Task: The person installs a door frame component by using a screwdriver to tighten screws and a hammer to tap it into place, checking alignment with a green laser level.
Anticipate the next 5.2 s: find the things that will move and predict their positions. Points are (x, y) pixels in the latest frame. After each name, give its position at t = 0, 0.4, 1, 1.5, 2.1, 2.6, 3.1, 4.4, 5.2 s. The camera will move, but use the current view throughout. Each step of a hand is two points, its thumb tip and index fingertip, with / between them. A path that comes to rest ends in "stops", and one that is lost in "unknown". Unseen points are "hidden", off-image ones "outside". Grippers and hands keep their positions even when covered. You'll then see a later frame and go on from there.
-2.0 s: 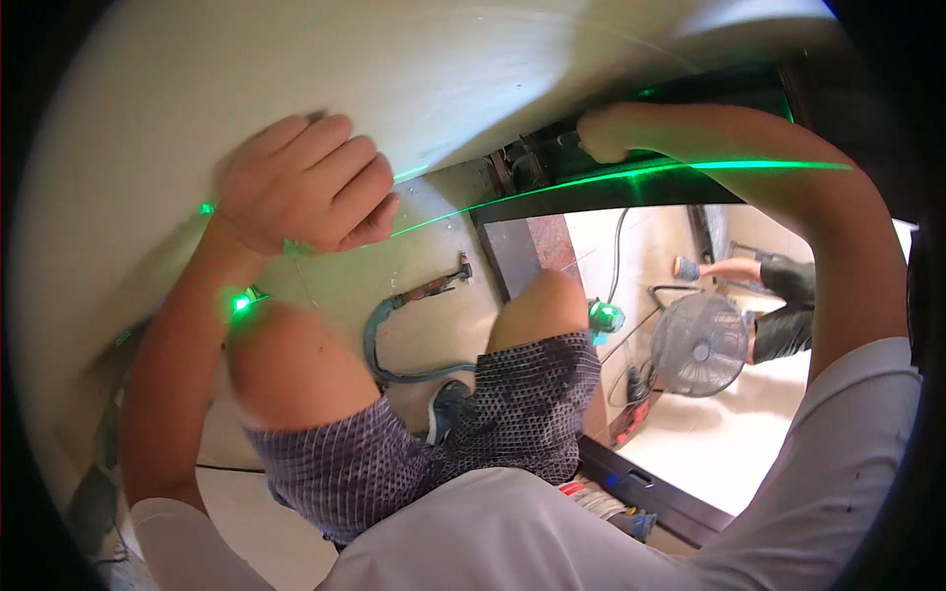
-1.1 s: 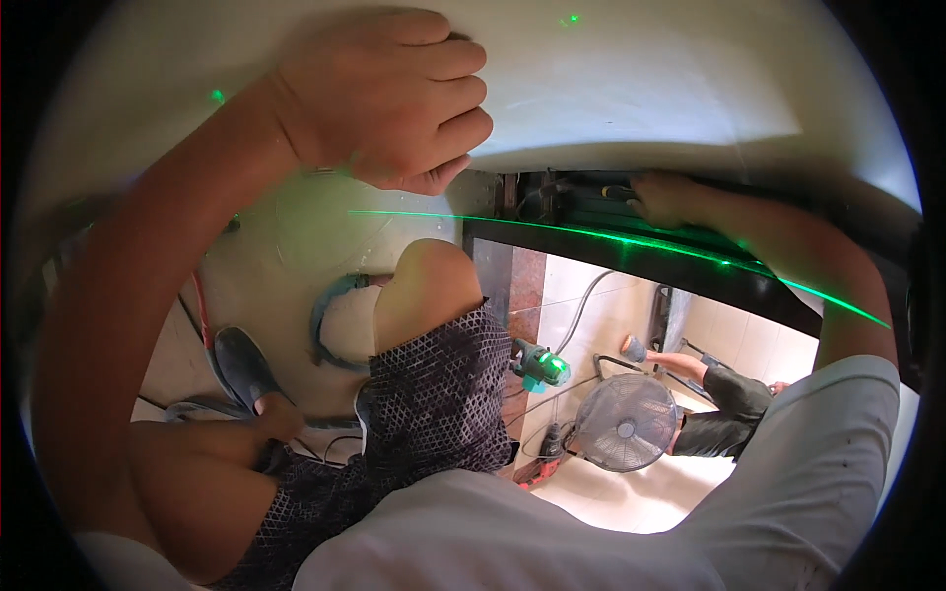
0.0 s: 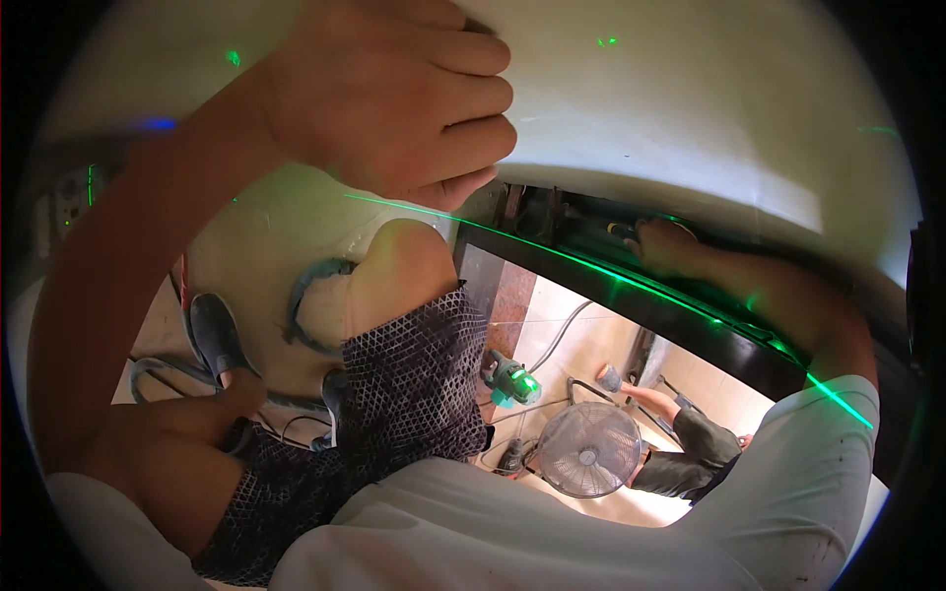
left hand: (466, 136)/(457, 119) (483, 148)/(476, 129) (473, 157)/(477, 146) (477, 162)/(507, 146) (468, 167)/(476, 148) (478, 158)/(461, 141) (492, 156)/(479, 131) (462, 147)/(451, 130) (450, 152)/(446, 139)
right hand: (628, 245)/(646, 243) (632, 247)/(649, 245) (631, 250)/(650, 255) (630, 251)/(648, 254) (626, 254)/(645, 257) (610, 240)/(630, 239) (605, 240)/(622, 240) (585, 212)/(596, 208) (632, 227)/(638, 211)

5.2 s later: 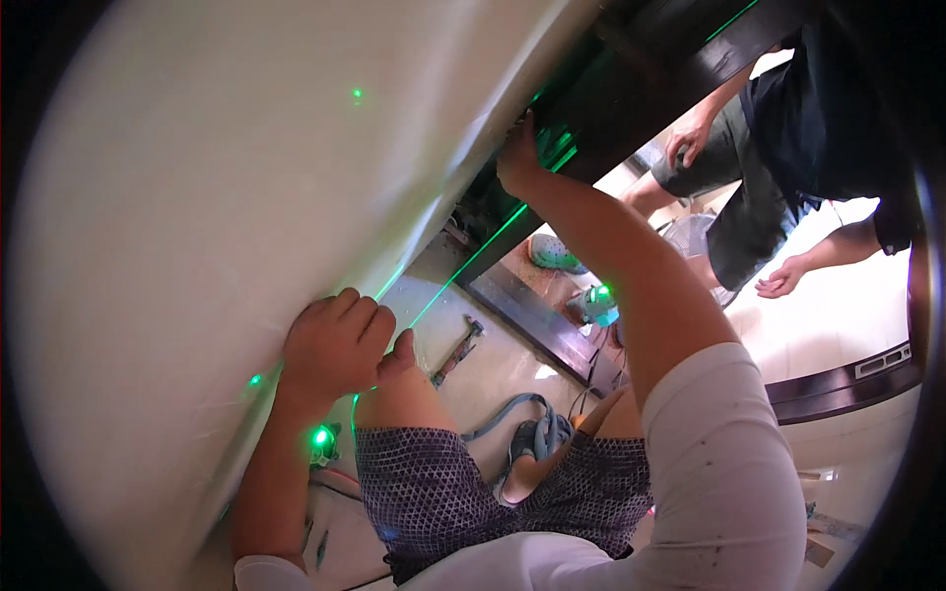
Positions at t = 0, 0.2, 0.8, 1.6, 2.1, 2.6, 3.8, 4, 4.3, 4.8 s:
welding torch with sleeved hose: (458, 352) (458, 352) (426, 338) (422, 352) (420, 349) (430, 339) (435, 333) (436, 322) (440, 298) (438, 272)
thin welding filler rod: hidden hidden (385, 340) (378, 336) (388, 340) (398, 285) hidden hidden hidden hidden
left hand: (392, 325)/(376, 326) (376, 326)/(364, 323) (388, 348)/(379, 343) (384, 357)/(378, 356) (392, 351)/(377, 345) (396, 286)/(396, 286) (441, 294)/(436, 299) (436, 280)/(434, 285) (430, 258)/(433, 256) (445, 227)/(442, 224)
right hand: (538, 127)/(527, 110) (443, 262)/(450, 256) (410, 355)/(415, 370) (426, 378)/(428, 392) (434, 369)/(436, 381) (437, 365)/(439, 374) (446, 338)/(453, 345) (450, 331)/(459, 333) (461, 304)/(473, 301) (462, 261)/(473, 258)

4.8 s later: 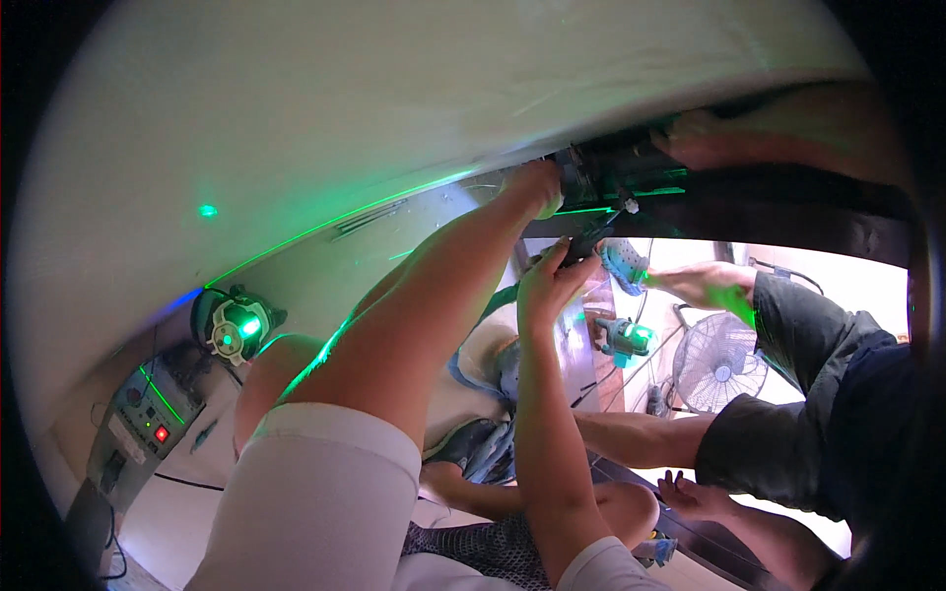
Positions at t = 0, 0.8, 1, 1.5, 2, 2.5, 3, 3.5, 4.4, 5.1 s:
welding torch with sleeved hose: (588, 241) (601, 182) (613, 184) (599, 168) (594, 165) (595, 161) (601, 153) (600, 157) (593, 169) (602, 184)
left hand: (556, 194)/(552, 189) (551, 205)/(552, 204) (563, 224)/(562, 223) (561, 205)/(559, 207) (536, 196)/(539, 185) (524, 219)/(526, 199) (530, 223)/(531, 213) (546, 215)/(549, 215) (555, 203)/(556, 200) (564, 203)/(562, 199)
right hand: (568, 242)/(578, 245) (638, 220)/(628, 200) (640, 200)/(638, 171) (640, 178)/(628, 161) (633, 168)/(618, 150) (637, 169)/(622, 150) (639, 159)/(612, 132) (639, 170)/(617, 143) (626, 169)/(596, 161) (633, 181)/(604, 174)

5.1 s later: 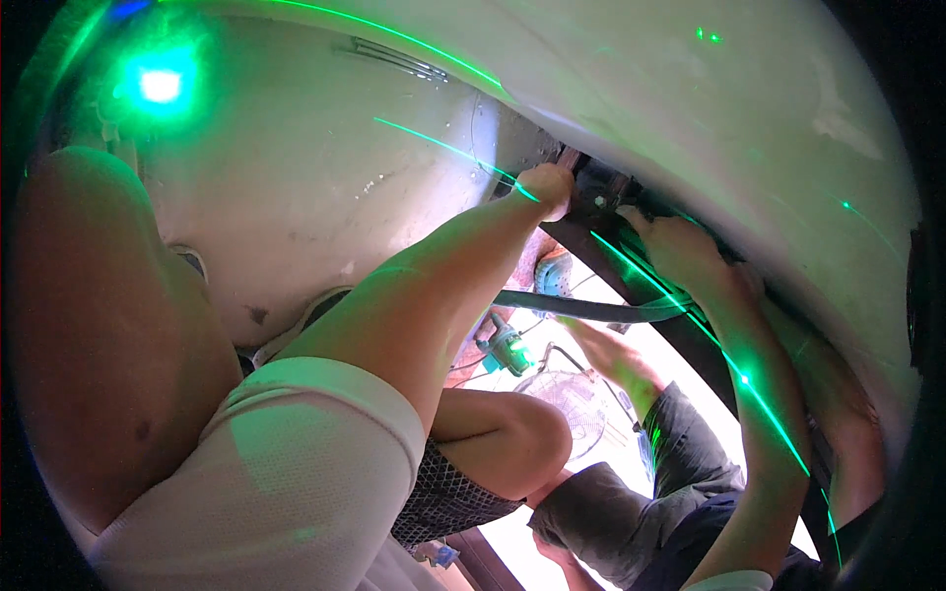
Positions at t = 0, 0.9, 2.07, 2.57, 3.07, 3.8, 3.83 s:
right hand: (654, 239)/(631, 211) (652, 234)/(629, 205) (650, 236)/(629, 207) (642, 232)/(624, 204) (650, 238)/(636, 219) (647, 237)/(639, 223) (655, 241)/(646, 228)

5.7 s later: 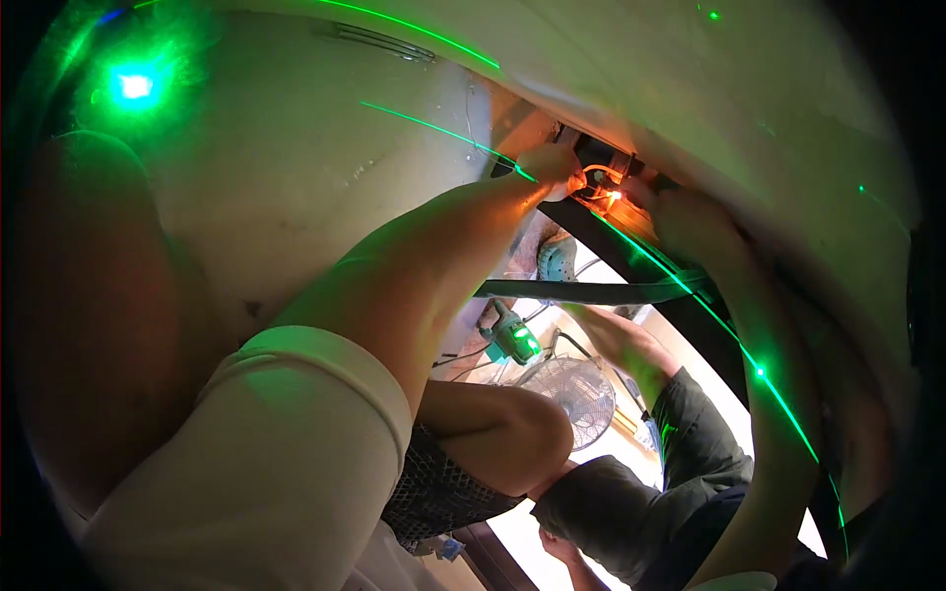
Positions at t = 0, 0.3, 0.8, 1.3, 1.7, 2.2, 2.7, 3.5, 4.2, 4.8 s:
right hand: (645, 205)/(635, 188) (652, 214)/(647, 198) (661, 215)/(649, 203) (641, 205)/(638, 191) (651, 215)/(639, 185) (643, 214)/(639, 180) (662, 214)/(637, 182) (654, 222)/(632, 196) (662, 221)/(653, 211) (659, 216)/(637, 194)

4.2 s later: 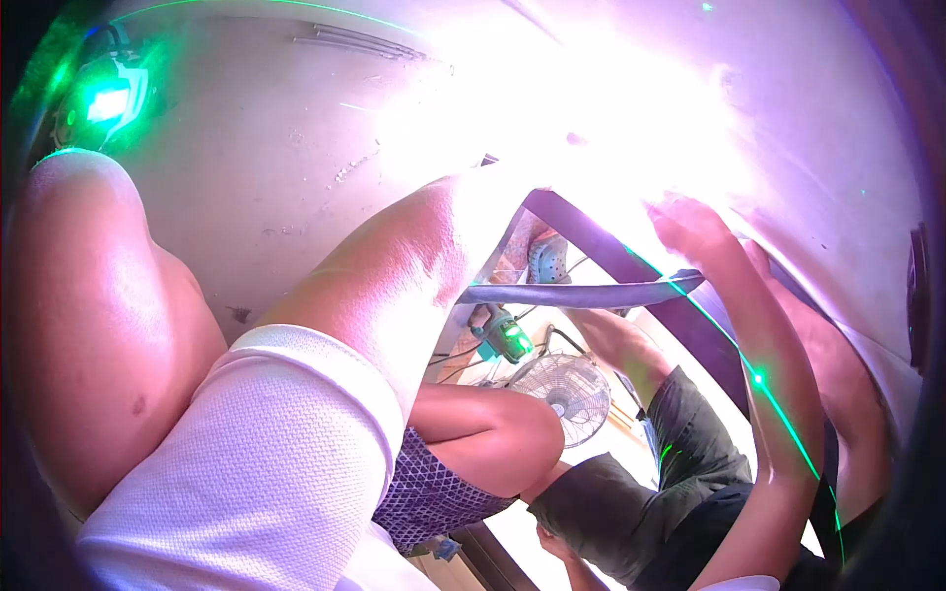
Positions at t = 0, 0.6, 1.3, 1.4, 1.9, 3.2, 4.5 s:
right hand: (651, 214)/(643, 204) (648, 208)/(625, 186) (656, 205)/(628, 181) (657, 204)/(632, 182) (641, 201)/(621, 175) (654, 213)/(631, 177) (653, 202)/(617, 174)

